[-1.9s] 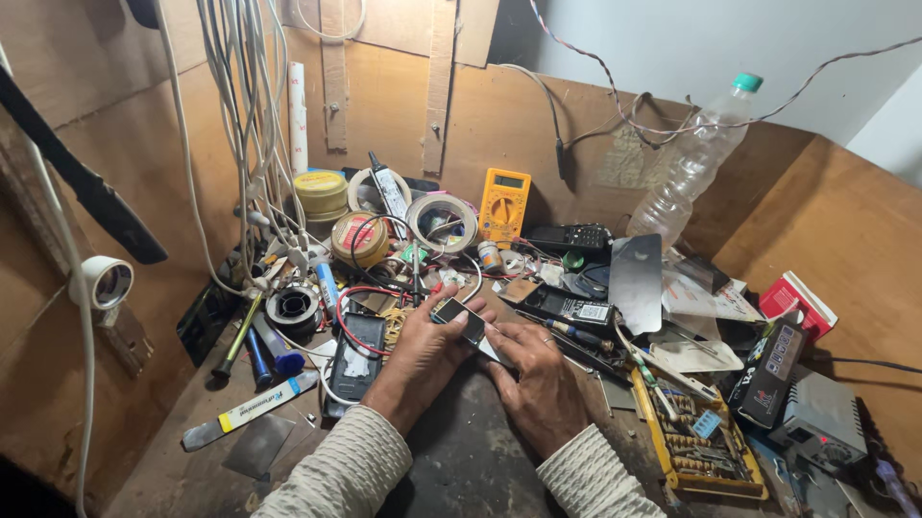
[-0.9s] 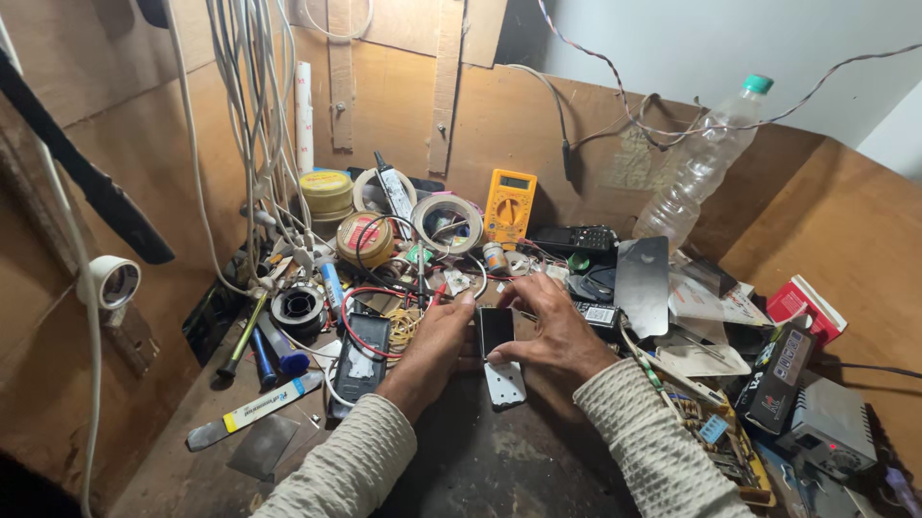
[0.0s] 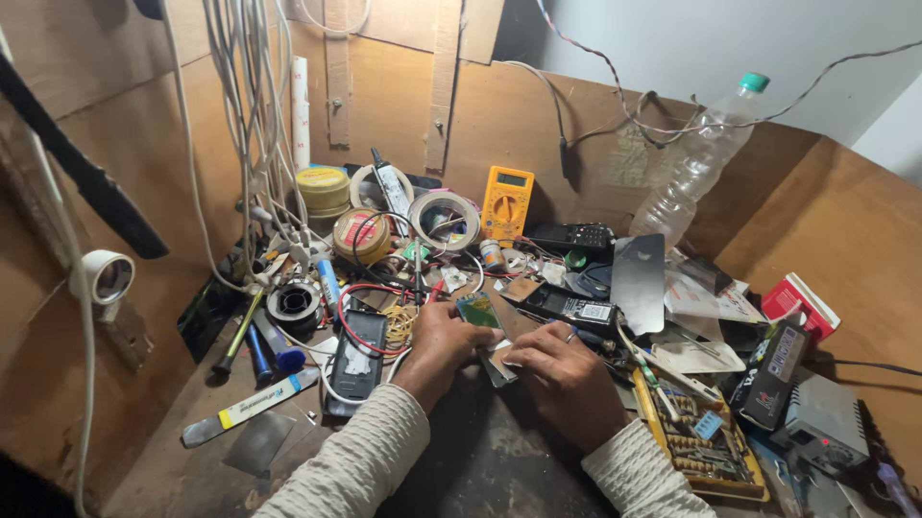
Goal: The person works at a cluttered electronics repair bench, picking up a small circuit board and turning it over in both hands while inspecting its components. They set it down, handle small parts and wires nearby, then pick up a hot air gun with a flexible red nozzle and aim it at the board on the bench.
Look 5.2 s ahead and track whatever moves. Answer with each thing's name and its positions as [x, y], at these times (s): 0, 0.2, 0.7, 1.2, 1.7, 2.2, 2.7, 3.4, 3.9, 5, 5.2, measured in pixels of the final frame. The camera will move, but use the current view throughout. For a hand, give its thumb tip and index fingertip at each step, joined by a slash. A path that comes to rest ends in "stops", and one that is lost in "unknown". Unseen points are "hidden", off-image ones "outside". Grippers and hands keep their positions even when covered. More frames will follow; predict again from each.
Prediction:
phone circuit board with screen: [487, 338] [489, 339] [488, 339] [487, 340] [495, 345] [487, 334] [484, 337] [487, 336] [484, 324] [498, 318] [502, 322]
left hand: [496, 337]/[483, 327] [495, 338]/[483, 326] [495, 337]/[485, 325] [494, 336]/[484, 327] [467, 302]/[482, 316] [457, 305]/[476, 307] [471, 315]/[478, 315] [474, 308]/[483, 308] [479, 298]/[477, 302] [482, 303]/[492, 278] [488, 302]/[492, 292]
right hand: [524, 372]/[511, 359] [523, 371]/[512, 361] [524, 375]/[510, 361] [522, 373]/[510, 360] [507, 320]/[516, 288] [496, 345]/[502, 343] [487, 350]/[498, 347] [505, 343]/[507, 340] [498, 341]/[511, 335] [494, 345]/[515, 326] [497, 348]/[520, 324]

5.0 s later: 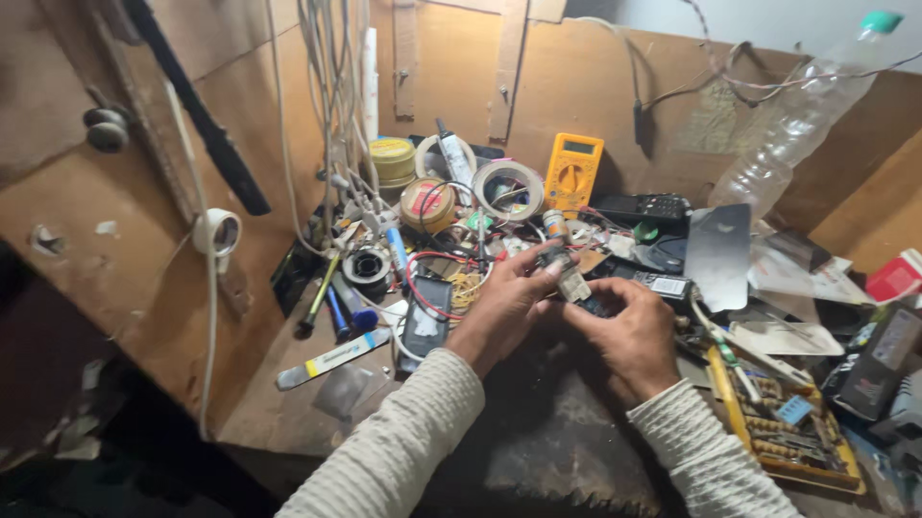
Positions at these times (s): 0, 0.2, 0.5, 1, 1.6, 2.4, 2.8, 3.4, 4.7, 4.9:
phone circuit board with screen: [571, 282] [575, 286] [569, 284] [578, 291] [546, 245] [600, 323] [577, 315] [523, 290] [512, 286] [510, 283]
left hand: [556, 266]/[564, 242] [561, 266]/[564, 257] [552, 264]/[554, 260] [556, 259]/[562, 255] [529, 235]/[526, 228] [586, 326]/[580, 313] [578, 316]/[570, 316] [518, 287]/[519, 287] [512, 281]/[509, 286] [509, 278]/[504, 282]
right hand: [567, 308]/[588, 291] [570, 310]/[594, 288] [578, 304]/[608, 275] [603, 299]/[592, 302] [726, 272]/[711, 281] [626, 301]/[613, 307] [602, 283]/[599, 284] [575, 302]/[573, 308] [637, 287]/[641, 283] [607, 265]/[612, 256]

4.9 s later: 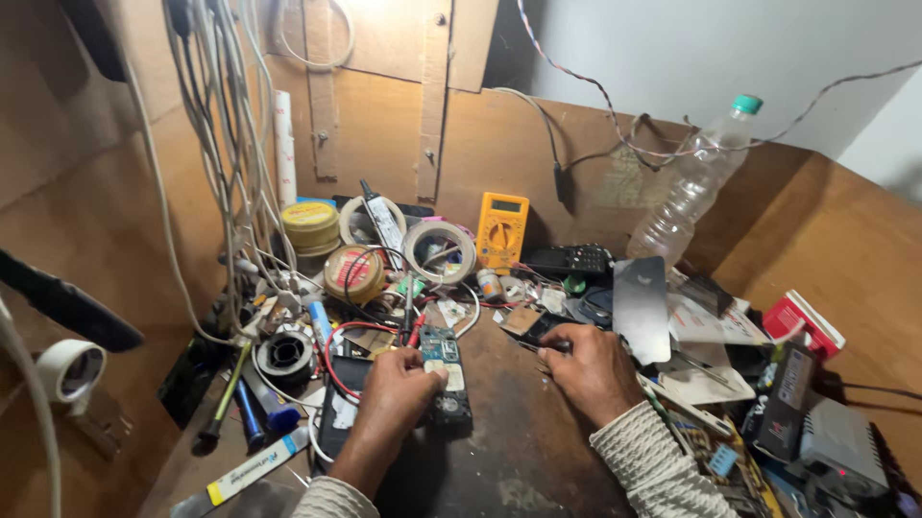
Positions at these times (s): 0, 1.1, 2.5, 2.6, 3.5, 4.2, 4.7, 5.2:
phone circuit board with screen: [445, 377] [480, 386] [478, 399] stops
black phone housing with label: [556, 327] [556, 327] [556, 327] [556, 327] [556, 327] [577, 336] [566, 342] [566, 342]
left hand: [443, 373]/[438, 375] [477, 387]/[476, 389] [477, 396]/[468, 405] [476, 397]/[469, 405] [475, 396]/[466, 404] [477, 397]/[468, 405] [477, 397]/[469, 403] [470, 400]/[466, 404]
right hand: [542, 352]/[547, 340] [655, 396]/[657, 390] [615, 427]/[623, 428] [615, 419]/[621, 415] [598, 396]/[610, 388] [603, 381]/[621, 372] [584, 405]/[587, 394] [592, 362]/[598, 363]

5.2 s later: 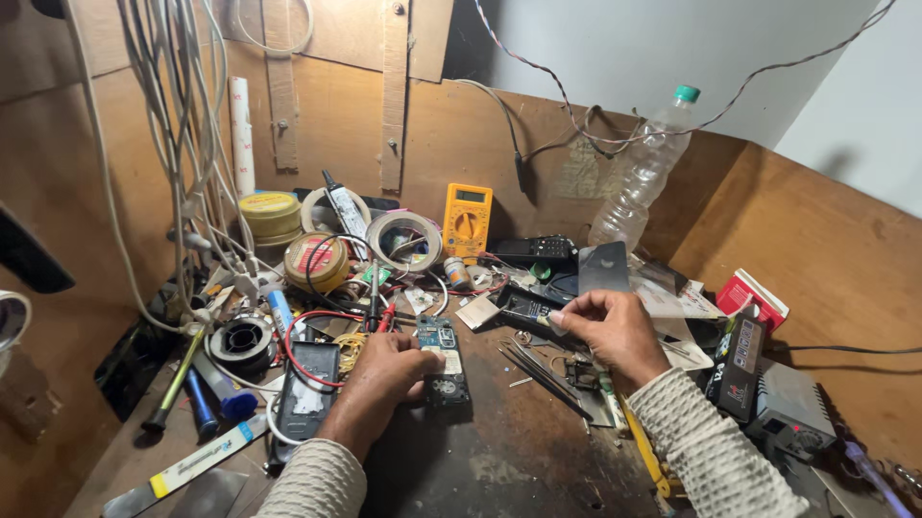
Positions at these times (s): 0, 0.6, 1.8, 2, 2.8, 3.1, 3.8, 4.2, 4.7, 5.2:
phone circuit board with screen: [442, 363] [433, 369] [457, 374] [453, 376] [440, 368] [438, 370] [449, 375] [447, 374] stops
left hand: [437, 360]/[433, 365] [425, 356]/[427, 362] [443, 366]/[445, 337] [445, 364]/[443, 337] [435, 367]/[440, 337] stops
right hand: [556, 317]/[563, 320] [464, 344]/[463, 340] [462, 352]/[464, 337] [452, 362]/[453, 350] [449, 360]/[449, 344] [442, 367]/[441, 353] [465, 361]/[460, 339] [455, 355]/[457, 349] [448, 356]/[456, 346] [473, 383]/[434, 352]

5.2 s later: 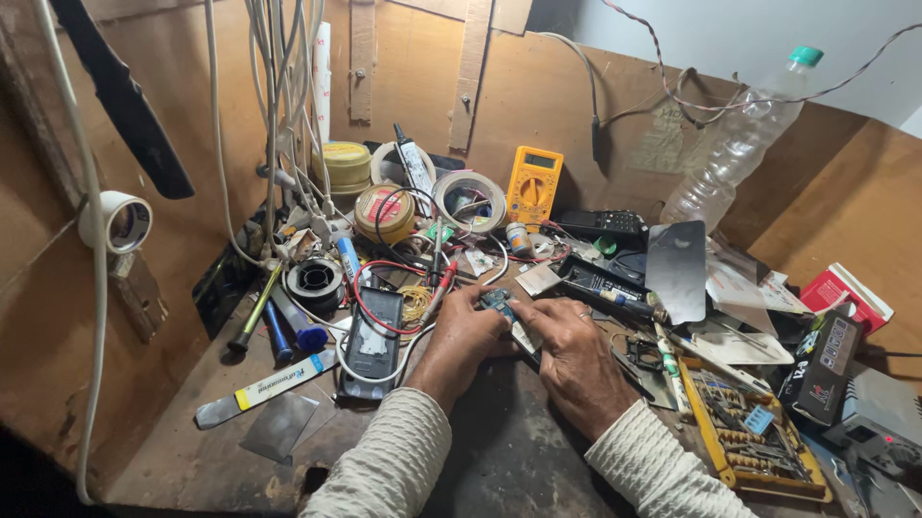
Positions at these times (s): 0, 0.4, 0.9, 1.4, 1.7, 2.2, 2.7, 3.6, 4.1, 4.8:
phone circuit board with screen: [516, 327] [514, 325] [525, 328] [517, 322] [514, 323] [511, 318] [514, 327] [519, 327] [525, 317] [529, 306]
left hand: [507, 319]/[508, 294] [504, 316]/[508, 296] [506, 316]/[511, 294] [505, 311]/[515, 292] [503, 315]/[510, 293] [506, 316]/[518, 292] [501, 319]/[507, 300] [498, 320]/[500, 292] [498, 289]/[513, 283] [516, 301]/[511, 276]
right hand: [551, 338]/[513, 303] [549, 340]/[512, 307] [554, 319]/[549, 277] [540, 329]/[527, 294] [536, 331]/[519, 295] [533, 344]/[519, 288] [536, 344]/[523, 314] [542, 319]/[544, 285] [533, 345]/[542, 302] [553, 313]/[550, 299]

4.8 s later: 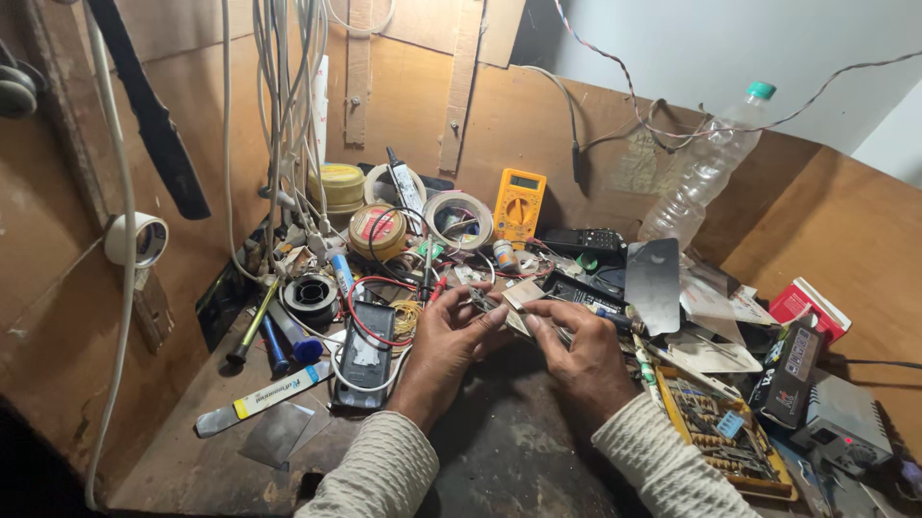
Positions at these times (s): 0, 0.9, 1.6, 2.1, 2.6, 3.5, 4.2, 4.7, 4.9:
phone circuit board with screen: [511, 315] [494, 314] [490, 313] [498, 314] [495, 308] [495, 312] [504, 316] [529, 344] [537, 346]
metal tweezers: hidden hidden hidden [567, 343] [566, 338] [568, 311] [567, 301] [565, 293] [565, 294]
left hand: [499, 311]/[495, 289] [507, 325]/[498, 292] [505, 324]/[494, 292] [503, 318]/[490, 288] [504, 318]/[485, 287] [499, 323]/[482, 288] [513, 333]/[496, 293] [506, 289]/[530, 310] [514, 301]/[533, 315]
right hand: [533, 321]/[530, 309] [509, 336]/[513, 327] [506, 336]/[508, 325] [577, 336]/[576, 326] [571, 343]/[586, 342] [573, 322]/[575, 311] [539, 312]/[541, 320] [552, 307]/[534, 294] [547, 306]/[531, 287]

